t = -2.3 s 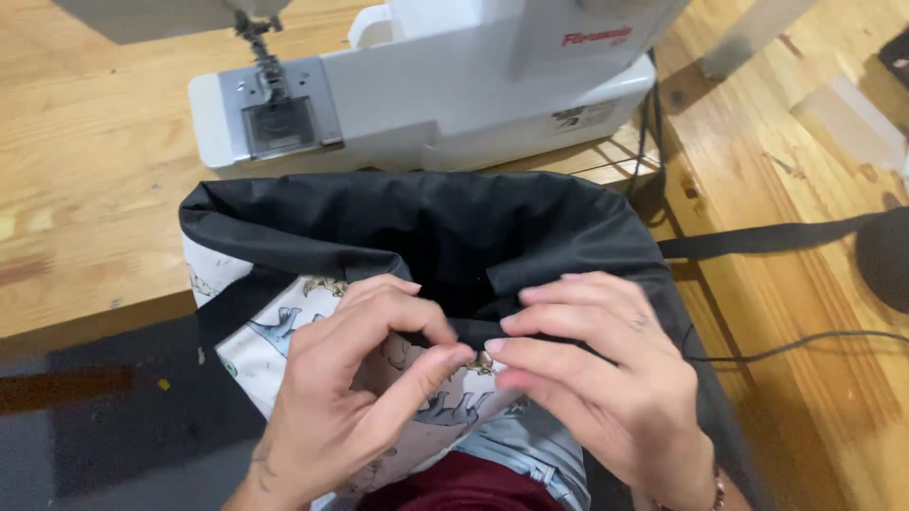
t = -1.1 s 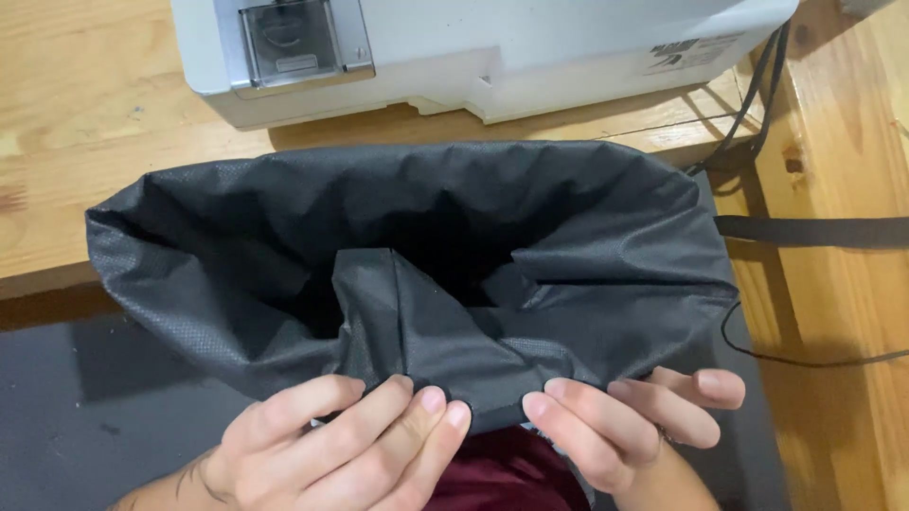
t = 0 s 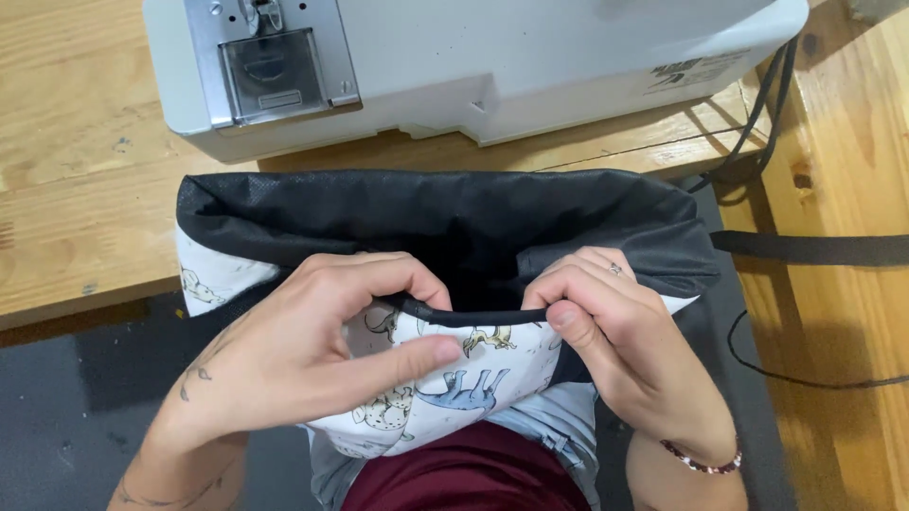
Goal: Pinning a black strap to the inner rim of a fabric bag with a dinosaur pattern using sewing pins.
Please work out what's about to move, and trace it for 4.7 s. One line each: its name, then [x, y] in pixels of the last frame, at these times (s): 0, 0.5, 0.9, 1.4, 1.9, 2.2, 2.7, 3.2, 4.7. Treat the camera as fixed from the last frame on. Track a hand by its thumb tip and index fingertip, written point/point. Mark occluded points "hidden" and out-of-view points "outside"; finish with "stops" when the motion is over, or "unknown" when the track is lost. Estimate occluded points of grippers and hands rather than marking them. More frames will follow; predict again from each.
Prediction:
dinosaur-print fabric bag with black lining: [443, 295] [447, 299] [448, 300] [449, 307] [450, 305] [448, 306] [453, 313] [451, 323] [454, 295]
yellow-headed sewing pin: hidden hidden hidden hidden hidden [492, 362] [483, 351] [485, 406] [442, 349]
left hand: [458, 351]/[450, 328] [444, 306]/[432, 334] [442, 302]/[433, 332] [424, 295]/[459, 297] [443, 318]/[445, 318] [424, 417]/[466, 398] [461, 371]/[374, 372] [469, 422]/[356, 447] [465, 374]/[418, 330]
right hand: [553, 303]/[538, 328] [555, 310]/[535, 323] [559, 309]/[536, 323] [590, 306]/[559, 296] [552, 329]/[551, 302] [575, 418]/[562, 401] [552, 399]/[558, 390] [566, 447]/[575, 315] [636, 341]/[669, 318]

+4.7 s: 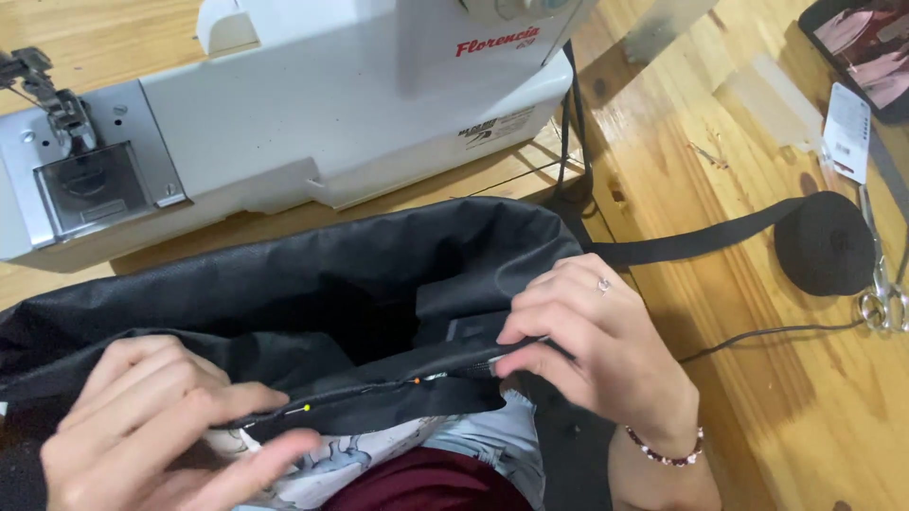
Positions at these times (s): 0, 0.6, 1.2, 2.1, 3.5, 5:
dinosaur-print fabric bag with black lining: [305, 355] [312, 433] [325, 385] [291, 347] [275, 310] [274, 348]
yellow-headed sewing pin: [298, 409] hidden hidden hidden hidden [308, 380]
left hand: [324, 428]/[270, 396] [461, 433]/[462, 466] [486, 417]/[481, 411] [462, 379]/[448, 374] [445, 319]/[423, 329] [253, 432]/[234, 402]
right hand: [490, 359]/[509, 334] [528, 433]/[514, 437] [507, 431]/[507, 397] [488, 367]/[481, 360] [456, 309]/[467, 313] [319, 381]/[332, 378]

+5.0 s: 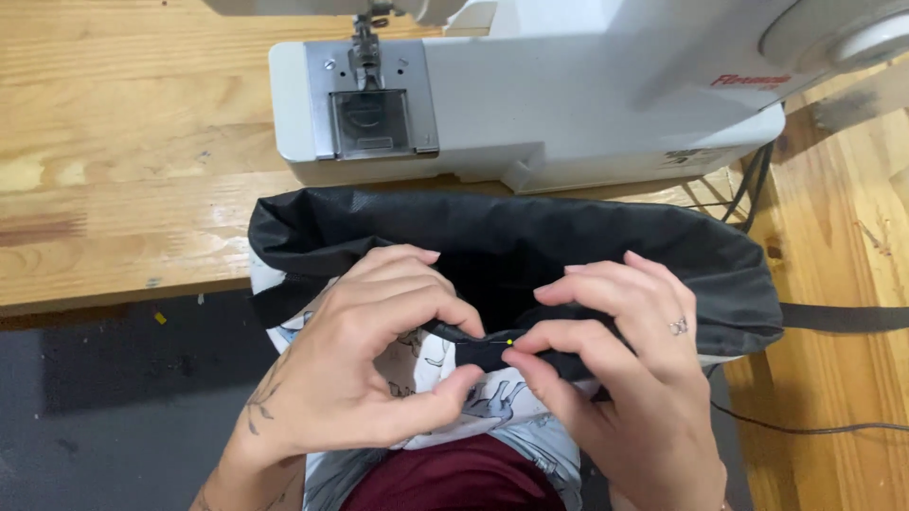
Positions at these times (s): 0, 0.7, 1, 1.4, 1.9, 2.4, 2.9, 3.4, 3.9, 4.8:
dinosaur-print fabric bag with black lining: [497, 305] [489, 310] [491, 308] [488, 306] [487, 307] [484, 308] [485, 304] [484, 304] [483, 305] [498, 324]
yellow-headed sewing pin: [504, 342] [490, 366] [518, 361] [541, 332] [527, 367] [500, 355] [493, 357] [500, 349] [489, 353] [519, 378]
left hand: [484, 372]/[474, 342] [480, 377]/[472, 359] [475, 360]/[461, 358] [472, 362]/[461, 357] [475, 362]/[467, 355] [474, 362]/[465, 353] [470, 358]/[459, 354] [469, 359]/[455, 357] [468, 359]/[457, 354] [495, 386]/[484, 376]
right hand: [512, 346]/[531, 347] [502, 358]/[516, 365] [541, 356]/[550, 367] [555, 316]/[574, 333] [534, 343]/[531, 352] [509, 345]/[510, 358] [515, 354]/[503, 351] [520, 355]/[502, 366] [493, 360]/[514, 366] [516, 396]/[537, 390]

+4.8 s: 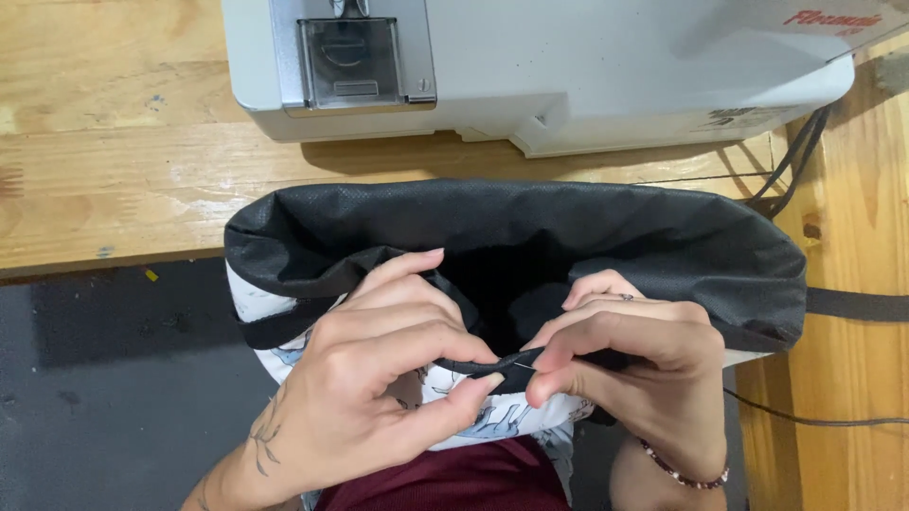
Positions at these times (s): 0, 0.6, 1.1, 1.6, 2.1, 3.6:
dinosaur-print fabric bag with black lining: [504, 305] [522, 294] [537, 293] [516, 310] [559, 335] [540, 326]
yellow-headed sewing pin: [525, 366] [531, 379] [532, 414] [527, 382] hidden [514, 389]
left hand: [499, 378]/[487, 367] [489, 369]/[497, 370] [518, 414]/[533, 420] [486, 409]/[483, 374] [680, 459]/[622, 434] [593, 413]/[581, 409]
right hand: [521, 387]/[546, 380] [539, 379]/[555, 391] [531, 432]/[544, 416] [547, 419]/[560, 360] [733, 427]/[691, 398] [612, 409]/[631, 396]

